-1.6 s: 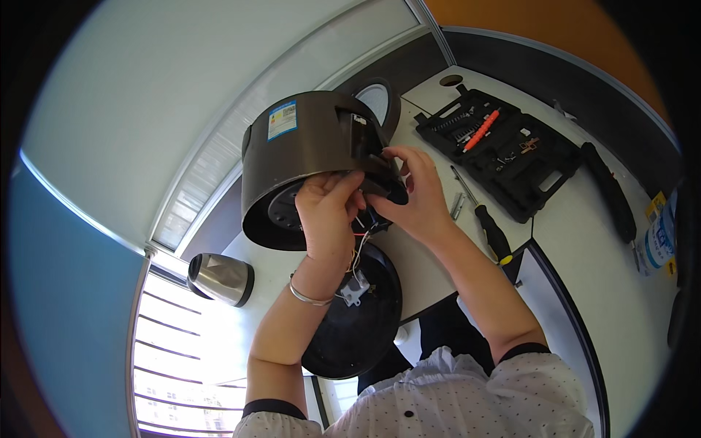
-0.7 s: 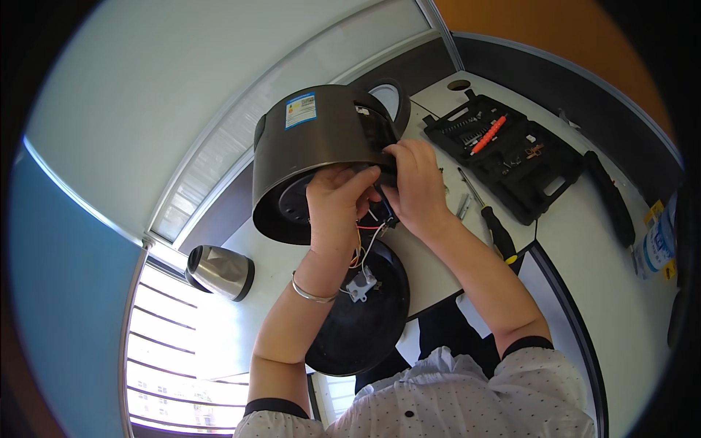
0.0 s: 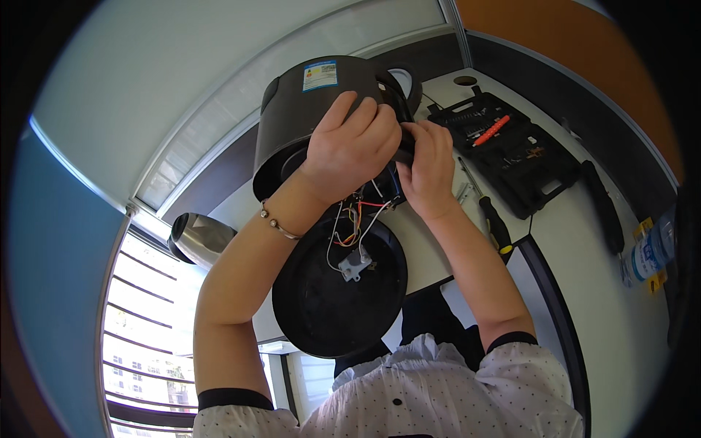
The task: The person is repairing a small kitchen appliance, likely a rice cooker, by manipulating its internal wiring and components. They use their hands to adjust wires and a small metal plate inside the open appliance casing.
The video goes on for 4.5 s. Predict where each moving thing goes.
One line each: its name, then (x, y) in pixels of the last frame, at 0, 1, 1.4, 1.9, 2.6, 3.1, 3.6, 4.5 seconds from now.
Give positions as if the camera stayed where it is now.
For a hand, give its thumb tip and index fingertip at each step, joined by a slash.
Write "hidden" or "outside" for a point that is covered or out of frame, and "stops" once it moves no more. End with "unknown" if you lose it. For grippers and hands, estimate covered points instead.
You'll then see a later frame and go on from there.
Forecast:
dark gray rice cooker body: (329, 131) (331, 130) (332, 129) (334, 129) (320, 137) (302, 148) stops
round black base cover: (338, 285) (338, 285) (338, 285) (338, 285) (338, 285) (338, 285) (354, 292) (339, 296)
left hand: (378, 141)/(393, 120) (377, 140)/(392, 120) (374, 144)/(391, 122) (353, 155)/(361, 128) (278, 185)/(275, 169) (258, 217)/(239, 208) (281, 284)/(275, 262) (322, 248)/(303, 223)
right hand: (402, 158)/(407, 123) (408, 156)/(409, 122) (403, 153)/(409, 123) (407, 149)/(414, 125) (410, 139)/(423, 121) (382, 145)/(393, 125) (389, 139)/(400, 124) (388, 144)/(399, 125)

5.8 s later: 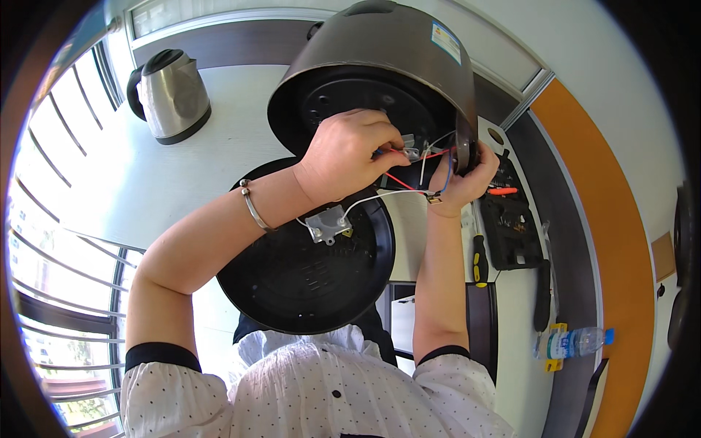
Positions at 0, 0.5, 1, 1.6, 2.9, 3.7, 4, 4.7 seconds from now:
dark gray rice cooker body: (375, 84) (373, 88) (375, 89) (374, 85) (399, 96) (402, 92) (394, 88) (385, 82)
bundle of colored wires with connectors: (392, 171) (382, 169) (384, 169) (379, 170) (373, 176) stops
left hand: (399, 158)/(395, 144) (392, 146)/(386, 133) (396, 146)/(381, 137) (393, 138)/(373, 134) (385, 154)/(389, 144) (372, 142)/(387, 98) (381, 145)/(417, 100) (396, 138)/(425, 94)
right hand: (453, 147)/(476, 140) (456, 147)/(478, 142) (459, 146)/(479, 142) (455, 146)/(478, 142) (436, 146)/(465, 135) (436, 146)/(467, 133) (439, 148)/(470, 134) (449, 152)/(472, 138)

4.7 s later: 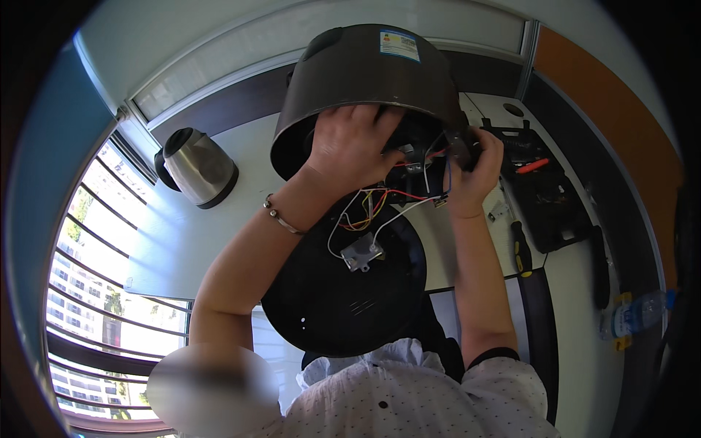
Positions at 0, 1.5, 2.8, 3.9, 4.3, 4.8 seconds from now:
left hand: (398, 154)/(405, 104) (398, 147)/(406, 100) (396, 133)/(412, 90) stops
right hand: (456, 149)/(471, 128) (456, 189)/(448, 169) (410, 202)/(407, 158) (417, 202)/(411, 160) (438, 188)/(408, 162) (413, 224)/(413, 170)

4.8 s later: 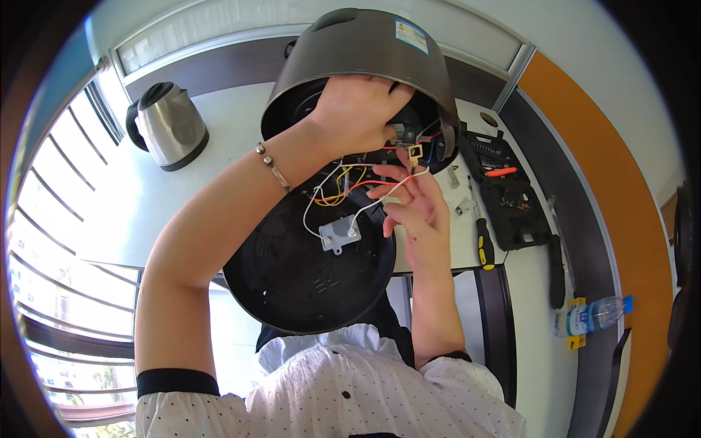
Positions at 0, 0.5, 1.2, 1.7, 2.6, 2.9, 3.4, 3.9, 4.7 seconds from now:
dark gray rice cooker body: (363, 88) (362, 86) (369, 83) (381, 91) (368, 85) stops
bundle of colored wires with connectors: (365, 180) (369, 180) (368, 166) (364, 169) (360, 166) (362, 167) (371, 166) stops
left hand: (387, 122)/(411, 82) (390, 124)/(411, 82) (381, 128)/(396, 88) (375, 125)/(394, 80) (392, 115)/(421, 80) stops
right hand: (396, 204)/(400, 153) (421, 169)/(422, 146) (398, 154)/(412, 144) (380, 147)/(393, 147) (377, 165)/(416, 137) (372, 167)/(409, 134) (413, 166)/(413, 152) (424, 150)/(417, 153) (392, 161)/(394, 152)

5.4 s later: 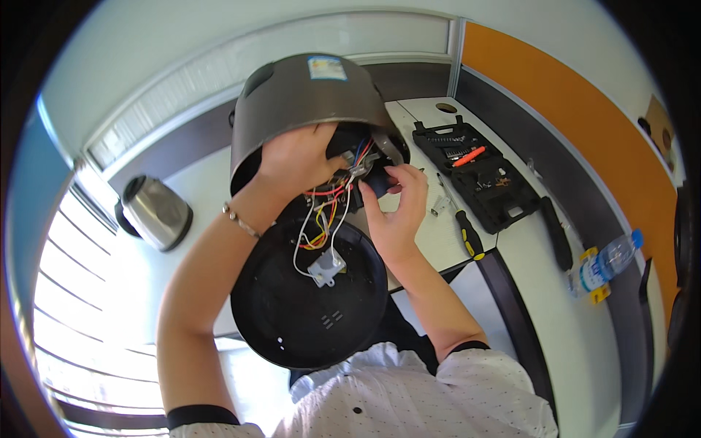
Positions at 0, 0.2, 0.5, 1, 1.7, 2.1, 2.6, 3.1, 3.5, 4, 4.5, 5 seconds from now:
left hand: (340, 157)/(339, 110) (333, 160)/(332, 110) (329, 159)/(330, 108) (322, 158)/(323, 112) (326, 160)/(325, 111) (323, 159)/(320, 109) (331, 159)/(325, 114) (335, 169)/(331, 118) (329, 207)/(321, 177) (320, 208)/(321, 180) (337, 216)/(329, 200) (335, 200)/(326, 186)
right hand: (365, 186)/(390, 164) (369, 175)/(410, 140) (359, 168)/(397, 126) (376, 169)/(396, 135) (376, 160)/(394, 128) (375, 163)/(389, 126) (386, 158)/(394, 126) (391, 155)/(398, 123) (399, 149)/(404, 122) (401, 138)/(412, 120) stops

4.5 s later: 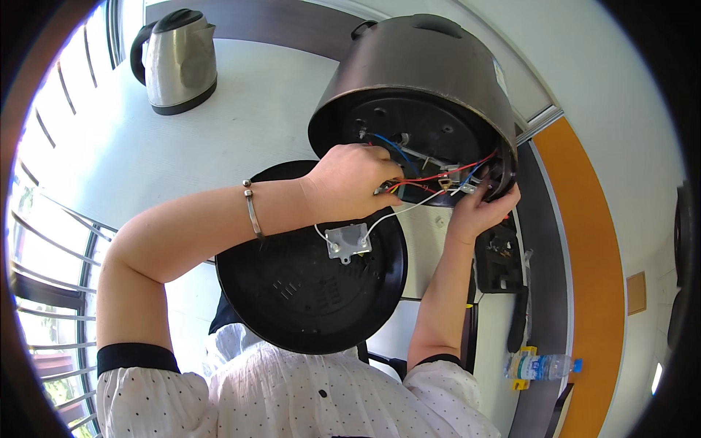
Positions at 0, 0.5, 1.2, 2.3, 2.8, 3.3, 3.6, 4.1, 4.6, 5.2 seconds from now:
dark gray rice cooker body: (414, 103) (414, 104) (416, 105) (427, 113) (446, 117) (448, 119) (447, 118) (451, 120) (450, 120) (445, 117)
bundle of colored wires with connectors: (403, 184) (415, 183) (416, 160) (416, 173) (420, 180) (421, 185) (415, 179) stops
left hand: (393, 200)/(394, 179) (406, 185)/(406, 167) (430, 153)/(415, 144) (418, 172)/(433, 156) (437, 184)/(435, 160) (434, 182)/(441, 164) (419, 162)/(437, 153) (411, 145)/(442, 142) (415, 144)/(460, 97) (430, 148)/(464, 95)
right hand: (487, 175)/(505, 173) (482, 177)/(504, 172) (481, 175)/(504, 172) (467, 178)/(499, 167) (465, 177)/(500, 167) (465, 177)/(499, 166) (465, 177)/(498, 167) (467, 178)/(498, 167) (465, 178)/(498, 167) (458, 176)/(495, 167)

